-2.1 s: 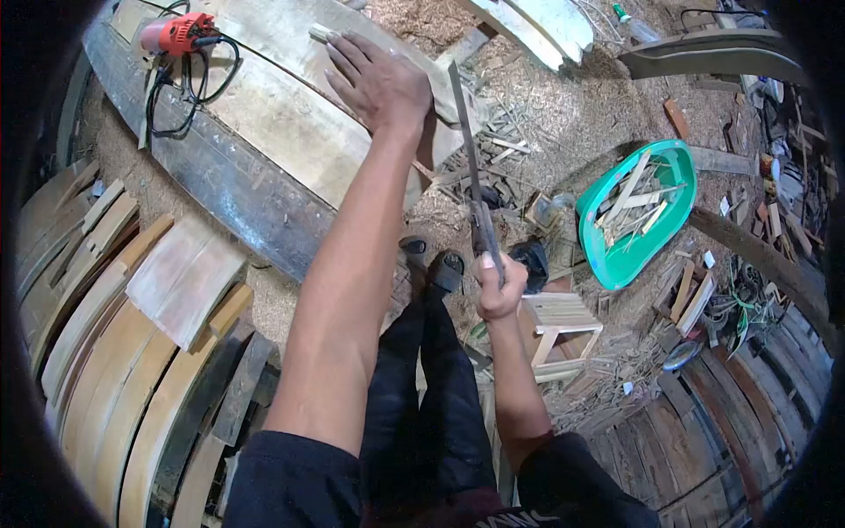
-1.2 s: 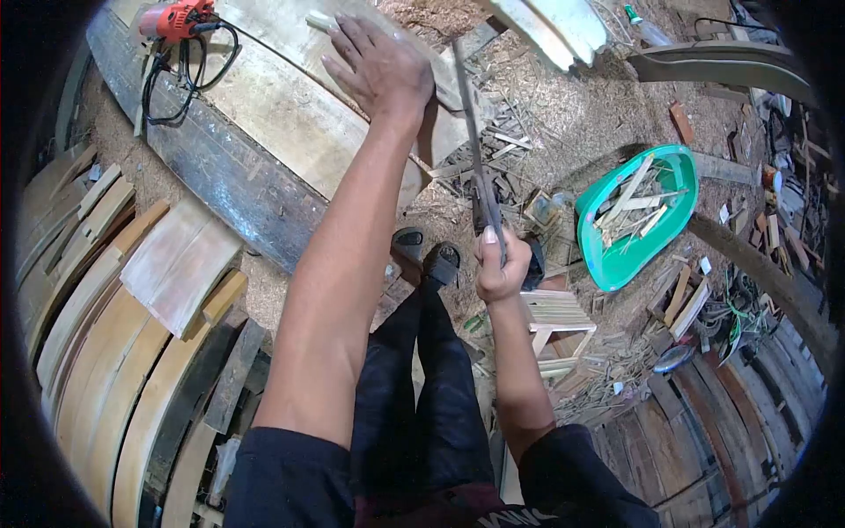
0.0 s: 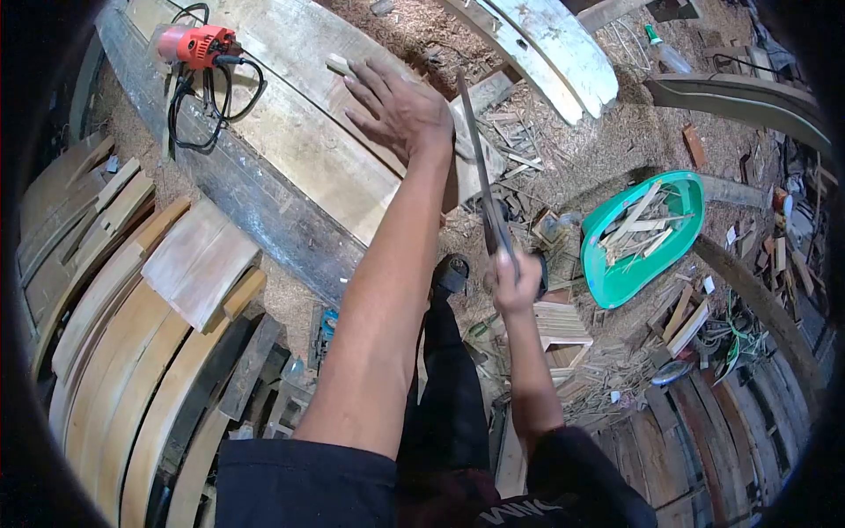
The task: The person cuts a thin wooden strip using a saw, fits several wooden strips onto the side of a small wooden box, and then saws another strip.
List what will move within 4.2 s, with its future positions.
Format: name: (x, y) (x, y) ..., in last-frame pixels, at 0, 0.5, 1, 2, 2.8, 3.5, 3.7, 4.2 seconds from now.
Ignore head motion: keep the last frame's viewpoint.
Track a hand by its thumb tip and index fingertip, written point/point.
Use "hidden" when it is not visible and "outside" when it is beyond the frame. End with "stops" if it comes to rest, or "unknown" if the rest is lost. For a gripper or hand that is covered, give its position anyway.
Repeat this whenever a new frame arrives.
hand saw with dark handle: (488, 198) (497, 225) (491, 188) (459, 252) (463, 260) (469, 214) (467, 261) (468, 268)
thin pale wooden strip: (339, 65) (334, 65) (333, 68) (401, 26) (381, 55) (362, 55) stops
left hand: (412, 82)/(365, 61) (411, 77)/(373, 51) (404, 72)/(370, 47) (456, 83)/(424, 35) (432, 97)/(394, 56) (433, 81)/(389, 52) (428, 75)/(390, 47) (429, 84)/(394, 53)
right hand: (501, 263)/(498, 277) (507, 287)/(504, 291) (502, 242)/(502, 257) (451, 310)/(454, 320) (457, 317)/(455, 327) (462, 273)/(456, 284) (454, 316)/(452, 323) (452, 324)/(456, 324)

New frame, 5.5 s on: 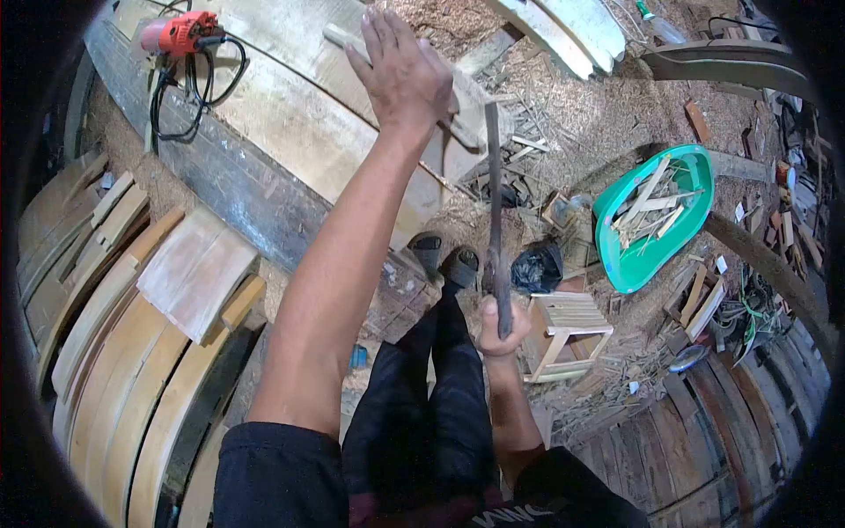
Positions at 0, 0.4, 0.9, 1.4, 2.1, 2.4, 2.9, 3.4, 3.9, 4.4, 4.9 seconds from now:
hand saw with dark handle: (495, 238) (490, 214) (487, 211) (495, 213) (505, 219) (503, 224) (503, 231) (499, 171) (504, 191) (500, 181) (498, 168)
left hand: (425, 42)/(387, 12) (426, 44)/(365, 18) (427, 42)/(375, 16) (426, 39)/(377, 12) (419, 35)/(373, 10) (417, 35)/(371, 12) (437, 36)/(393, 7) stops
right hand: (487, 299)/(487, 307) (483, 276)/(487, 293) (479, 275)/(481, 285) (489, 278)/(491, 280) (501, 282)/(505, 295) (498, 283)/(504, 297) (499, 292)/(498, 305) (496, 235)/(496, 250) (505, 255)/(503, 264) (497, 254)/(501, 270) (495, 232)/(500, 251)

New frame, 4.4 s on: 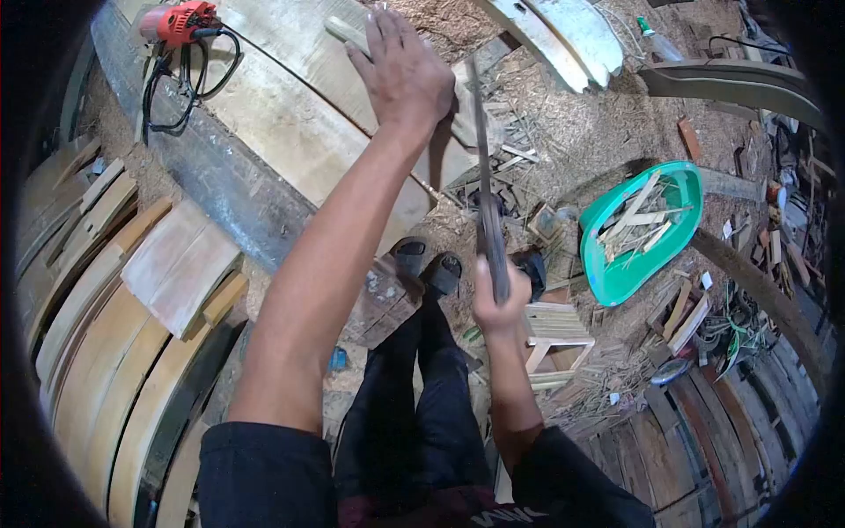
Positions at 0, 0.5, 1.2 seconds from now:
hand saw with dark handle: (486, 191) (485, 178) (489, 212)
right hand: (479, 265)/(483, 281) (478, 243)/(483, 262) (486, 279)/(490, 296)

